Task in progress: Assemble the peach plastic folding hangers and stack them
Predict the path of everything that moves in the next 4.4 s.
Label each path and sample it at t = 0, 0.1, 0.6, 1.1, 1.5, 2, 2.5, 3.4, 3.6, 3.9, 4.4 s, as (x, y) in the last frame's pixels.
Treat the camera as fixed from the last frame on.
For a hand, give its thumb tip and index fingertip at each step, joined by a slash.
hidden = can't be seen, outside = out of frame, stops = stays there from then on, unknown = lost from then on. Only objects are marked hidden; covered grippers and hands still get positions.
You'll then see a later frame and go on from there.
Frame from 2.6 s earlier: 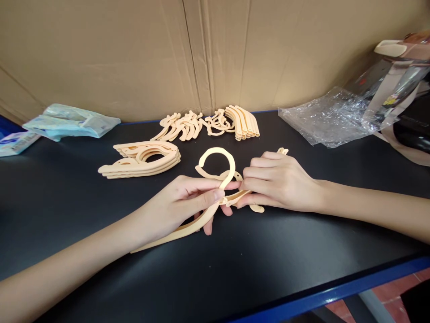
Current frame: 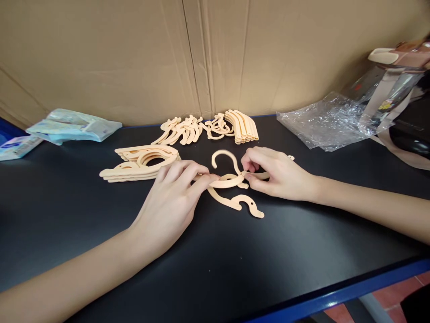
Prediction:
peach plastic folding hanger: (241, 177) (242, 180) (250, 176) (250, 176) (250, 174) (250, 175) (253, 178) (252, 186) (251, 190) stops
notched peach hanger extension: (226, 178) (226, 178) (227, 182) (219, 196) (220, 195) (229, 197) (201, 187) (185, 192) (186, 194) (188, 195) (190, 198)
left hand: (200, 184)/(216, 179) (197, 185)/(217, 181) (214, 192)/(223, 185) (219, 204)/(215, 197) (216, 200)/(217, 196) (224, 206)/(229, 202) (211, 184)/(199, 187) (202, 198)/(175, 209) (205, 201)/(178, 209) stops
right hand: (248, 175)/(253, 175) (246, 181)/(250, 179) (241, 182)/(252, 180) (240, 180)/(242, 177) (248, 153)/(249, 160) (239, 187)/(234, 177) (239, 188)/(237, 184) (253, 196)/(246, 191) (257, 201)/(247, 194) stops

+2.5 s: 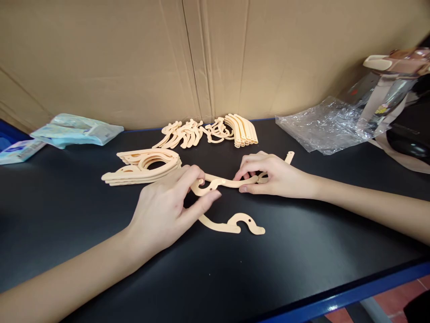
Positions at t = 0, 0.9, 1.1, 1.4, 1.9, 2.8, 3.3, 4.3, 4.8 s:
peach plastic folding hanger: (253, 180) (251, 189) (251, 193) (252, 193) (251, 193) (254, 197) (252, 192) (250, 187) (254, 209)
notched peach hanger extension: (201, 189) (186, 194) (187, 197) (188, 198) (190, 201) (195, 217) (218, 191) (226, 198) (213, 203)
left hand: (212, 187)/(199, 190) (202, 201)/(176, 211) (205, 204)/(179, 211) (204, 204)/(179, 214) (205, 206)/(179, 214) (192, 214)/(189, 217) (195, 201)/(210, 206) (204, 212)/(216, 205) (193, 201)/(217, 200)
right hand: (239, 191)/(237, 187) (253, 199)/(246, 194) (256, 203)/(247, 197) (256, 204)/(245, 196) (255, 203)/(245, 196) (260, 207)/(247, 198) (253, 205)/(228, 172) (245, 205)/(235, 189) (243, 184)/(241, 182)

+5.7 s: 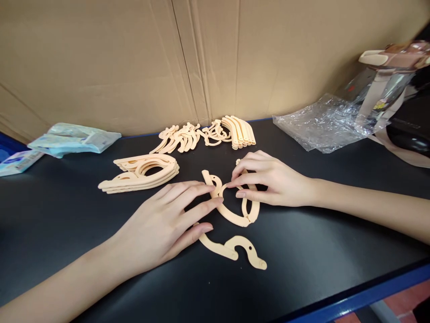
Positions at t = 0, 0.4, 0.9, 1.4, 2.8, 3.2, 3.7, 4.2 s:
peach plastic folding hanger: (245, 217) (214, 217) (210, 212) (206, 211) (193, 196) (191, 194) (192, 195) (192, 198)
notched peach hanger extension: (217, 186) (206, 178) (200, 173) (206, 170) (211, 167) (212, 167) (211, 164) (203, 162)
notched peach hanger extension: (230, 247) (230, 247) (227, 255) (260, 248) (274, 203) (269, 191) stops
left hand: (208, 222)/(220, 202) (207, 217)/(205, 194) (212, 230)/(217, 200) (208, 227)/(207, 211) (240, 212)/(247, 216) (245, 209)/(245, 215) stops
right hand: (237, 197)/(228, 189) (239, 194)/(228, 183) (244, 273)/(255, 244) (258, 223)/(259, 238) (281, 207)/(285, 209) (275, 201)/(281, 198) (270, 195)/(267, 201) (268, 197)/(270, 206)

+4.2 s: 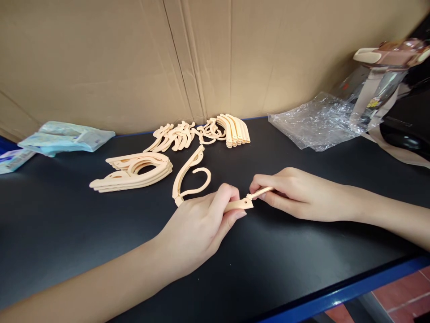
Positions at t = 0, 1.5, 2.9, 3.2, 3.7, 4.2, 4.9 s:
peach plastic folding hanger: (182, 196) (189, 195) (193, 192) (202, 187) (205, 189) (220, 194) (245, 202)
notched peach hanger extension: (193, 161) (192, 161) (194, 161) (196, 157) (198, 158) (200, 154) (219, 182)
notched peach hanger extension: (262, 191) (263, 215) (239, 197) (242, 203) (240, 211) (252, 186) (243, 172)
left hand: (238, 208)/(234, 211) (244, 217)/(240, 215) (241, 223)/(250, 225) (242, 220)/(255, 218) (250, 244)/(256, 240) (213, 186)/(225, 173) (213, 188)/(217, 160)
right hand: (258, 196)/(260, 204) (257, 218)/(272, 214) (255, 212)/(249, 186) (256, 207)/(248, 204) (257, 232)/(246, 211) (265, 195)/(252, 193) (258, 172)/(247, 170)

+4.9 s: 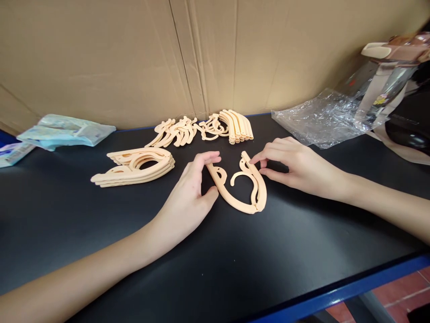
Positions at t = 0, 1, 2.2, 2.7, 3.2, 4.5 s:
peach plastic folding hanger: (249, 198) (249, 197) (246, 190) (228, 168) hidden (132, 160)
notched peach hanger extension: (222, 178) (232, 206) (232, 200) (215, 180) hidden hidden
notched peach hanger extension: (246, 168) (231, 188) (232, 180) (212, 160) hidden hidden
left hand: (216, 184)/(220, 156) (248, 220)/(240, 174) (244, 208)/(240, 169) (227, 182)/(218, 150) unknown
right hand: (261, 168)/(250, 166) (257, 190)/(243, 167) (257, 174)/(245, 170) (260, 161)/(248, 154) (253, 175)/(249, 180) (250, 181)/(248, 188)

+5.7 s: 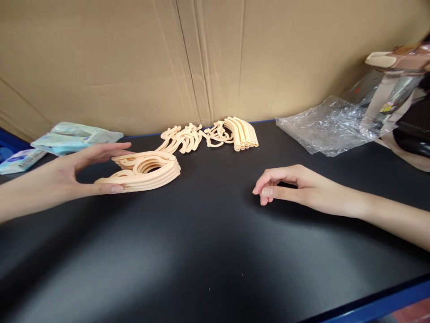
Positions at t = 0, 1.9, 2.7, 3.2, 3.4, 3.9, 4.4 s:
left hand: (126, 182)/(127, 145) (280, 320)/(302, 281) (220, 235)/(241, 210) stops
right hand: (260, 193)/(257, 199) (270, 189)/(261, 193) (206, 149)/(197, 148) (184, 128)/(188, 133) (183, 126)/(186, 129) (180, 136)/(182, 139) (191, 141)/(190, 144)

